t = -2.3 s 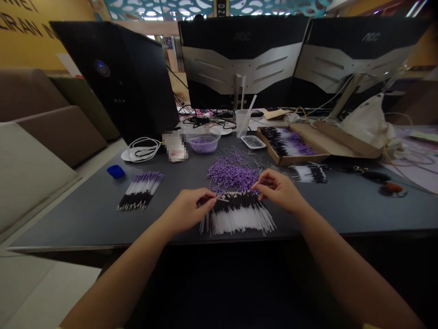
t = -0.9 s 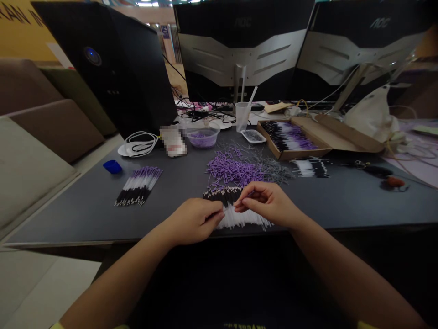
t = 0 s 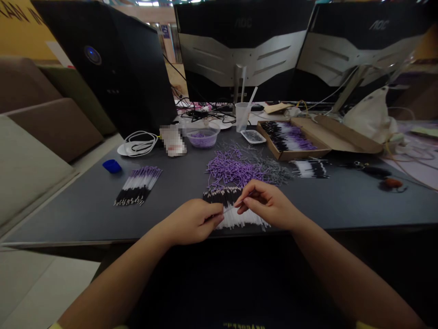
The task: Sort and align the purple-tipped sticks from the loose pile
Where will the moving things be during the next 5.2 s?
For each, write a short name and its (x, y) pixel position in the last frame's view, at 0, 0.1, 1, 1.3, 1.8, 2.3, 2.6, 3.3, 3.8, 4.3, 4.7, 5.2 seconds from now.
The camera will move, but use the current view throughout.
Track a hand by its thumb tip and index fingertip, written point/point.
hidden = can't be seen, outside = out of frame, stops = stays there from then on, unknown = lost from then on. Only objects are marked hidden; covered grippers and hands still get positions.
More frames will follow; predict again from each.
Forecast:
clear pen refill with black end: (226, 208) (225, 208) (227, 209) (227, 209) (228, 215) (227, 214) (228, 211) (214, 194) (213, 196) (212, 195) (215, 193) (221, 192)
small purple stick: (235, 206) (234, 206) (236, 205) (237, 205) (232, 215) (231, 215) (234, 210) (229, 201) (225, 204) (225, 206) hidden hidden
left hand: (222, 218)/(213, 226) (221, 218)/(214, 224) (223, 217)/(215, 225) (222, 218)/(215, 225) (226, 222)/(218, 226) (217, 219)/(218, 221) (218, 214)/(218, 215) (216, 199)/(219, 195) (216, 202)/(219, 199) (216, 202)/(220, 198) (216, 206)/(224, 196) (213, 199)/(224, 191)
right hand: (242, 201)/(242, 201) (243, 201)/(239, 201) (244, 198)/(245, 199) (243, 199)/(244, 200) (238, 214)/(230, 214) (235, 217)/(241, 227) (238, 216)/(231, 214) (279, 182)/(278, 184) (278, 179)/(276, 180) (278, 170)/(278, 175) (271, 175)/(272, 174) (255, 181)/(256, 181)

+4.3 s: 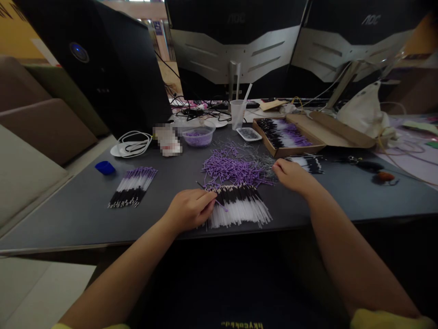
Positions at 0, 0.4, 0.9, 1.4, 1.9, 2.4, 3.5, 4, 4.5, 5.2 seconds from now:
clear pen refill with black end: (208, 194) (211, 192) (216, 190) (216, 191) (217, 191) (225, 202) (190, 190) (129, 179) (128, 183) hidden
small purple stick: (221, 205) hidden hidden hidden hidden hidden (185, 173) hidden hidden hidden
left hand: (212, 202)/(216, 197) (212, 205)/(220, 195) (209, 198)/(220, 190) (208, 197)/(219, 189) (209, 199)/(219, 191) (218, 207)/(226, 198) (185, 173)/(184, 168) (137, 166)/(138, 162) (137, 169)/(142, 166) (172, 177)/(172, 178)
right hand: (274, 167)/(274, 172) (266, 172)/(268, 171) (250, 179)/(251, 178) (249, 185)/(250, 185) (245, 189)/(244, 189) (234, 202)/(230, 202) (242, 199)/(238, 199) (250, 182)/(249, 188) (247, 185)/(248, 190) (253, 176)/(253, 182)

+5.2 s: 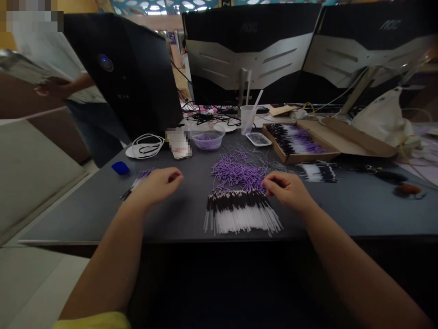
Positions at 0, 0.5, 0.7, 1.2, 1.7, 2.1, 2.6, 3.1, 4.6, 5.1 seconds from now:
clear pen refill with black end: hidden (207, 213) (207, 213) (208, 213) (205, 200) (201, 188) (196, 189) (203, 189) (232, 205) (233, 205)
small purple stick: hidden hidden hidden hidden hidden hidden (264, 181) (261, 184) (245, 199) (244, 200)
left hand: (183, 179)/(183, 180) (205, 208)/(199, 211) (203, 208)/(199, 211) (207, 206)/(200, 210) (203, 205)/(200, 207) (194, 197)/(193, 196) (193, 194)/(197, 196) (209, 187)/(212, 184) (226, 210)/(226, 211) (228, 209)/(228, 207)
right hand: (263, 182)/(264, 188) (264, 189)/(257, 182) (264, 187)/(261, 186) (265, 181)/(261, 180) (264, 181)/(260, 180) (266, 180)/(264, 178) (264, 183)/(264, 182) (259, 184)/(261, 184) (249, 198)/(247, 197) (248, 200)/(246, 199)

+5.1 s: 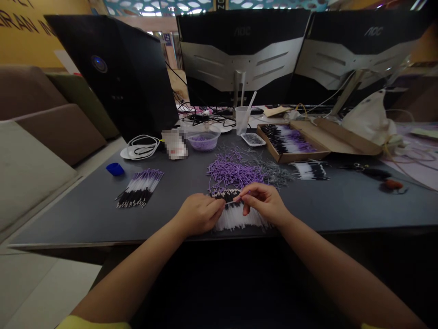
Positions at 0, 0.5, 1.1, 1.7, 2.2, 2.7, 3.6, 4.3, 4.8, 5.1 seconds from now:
clear pen refill with black end: (228, 203) (228, 201) (228, 202) (223, 196) (226, 199) (227, 194) (233, 192) stops
left hand: (223, 207)/(223, 205) (224, 204)/(225, 202) (221, 207)/(225, 206) (222, 200)/(224, 195) (221, 202)/(225, 199) (220, 204)/(229, 198) (223, 211)/(238, 195) (218, 206)/(232, 194) stops
right hand: (242, 198)/(241, 196) (240, 198)/(235, 197) (238, 201)/(233, 199) (301, 177)/(311, 184) (309, 198)/(312, 201) (263, 189)/(262, 184) (253, 181)/(255, 179) (253, 185)/(255, 182) (249, 190)/(250, 186) (248, 192)/(245, 183)

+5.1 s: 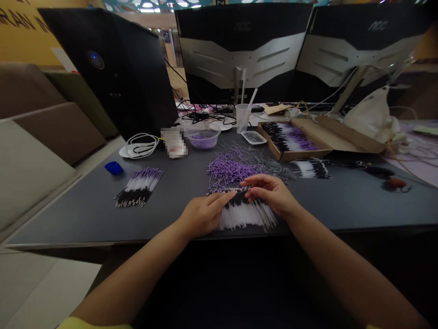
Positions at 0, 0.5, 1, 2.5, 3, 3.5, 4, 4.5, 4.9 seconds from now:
clear pen refill with black end: (235, 190) (230, 195) (220, 186) (128, 183) (129, 185) (130, 188) hidden hidden hidden
clear pen refill with black end: hidden hidden hidden hidden hidden hidden (205, 213) (200, 213) (198, 198)
left hand: (219, 207)/(236, 193) (223, 204)/(228, 198) (203, 180)/(197, 176) (134, 179)/(128, 175) unknown
right hand: (249, 191)/(246, 182) (246, 192)/(247, 187) (246, 191)/(249, 188) (247, 190)/(248, 192) (247, 191)/(247, 193) (247, 189)/(248, 192) (261, 179)/(259, 180) stops

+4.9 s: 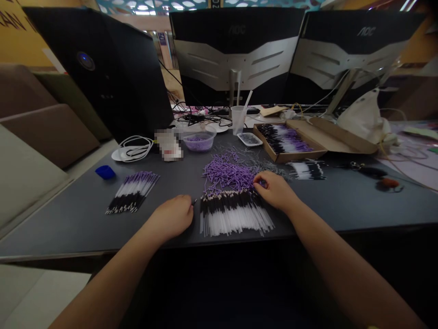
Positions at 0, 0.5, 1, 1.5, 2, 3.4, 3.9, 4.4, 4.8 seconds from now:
clear pen refill with black end: (194, 202) (193, 191) (204, 195) (225, 204) stops
small purple stick: hidden (254, 179) (247, 182) (238, 197) (240, 196) (238, 194) (238, 196) stops
left hand: (191, 207)/(188, 212) (194, 193)/(198, 192) (206, 196)/(208, 196) (217, 212)/(218, 210) (216, 211)/(217, 212) (217, 210)/(214, 212) (217, 211)/(214, 214) stops
right hand: (257, 184)/(255, 185) (257, 181)/(251, 178) (248, 182)/(246, 181) (245, 191)/(243, 192) (246, 190)/(246, 191) (242, 194)/(241, 194) (242, 194)/(238, 195) stops

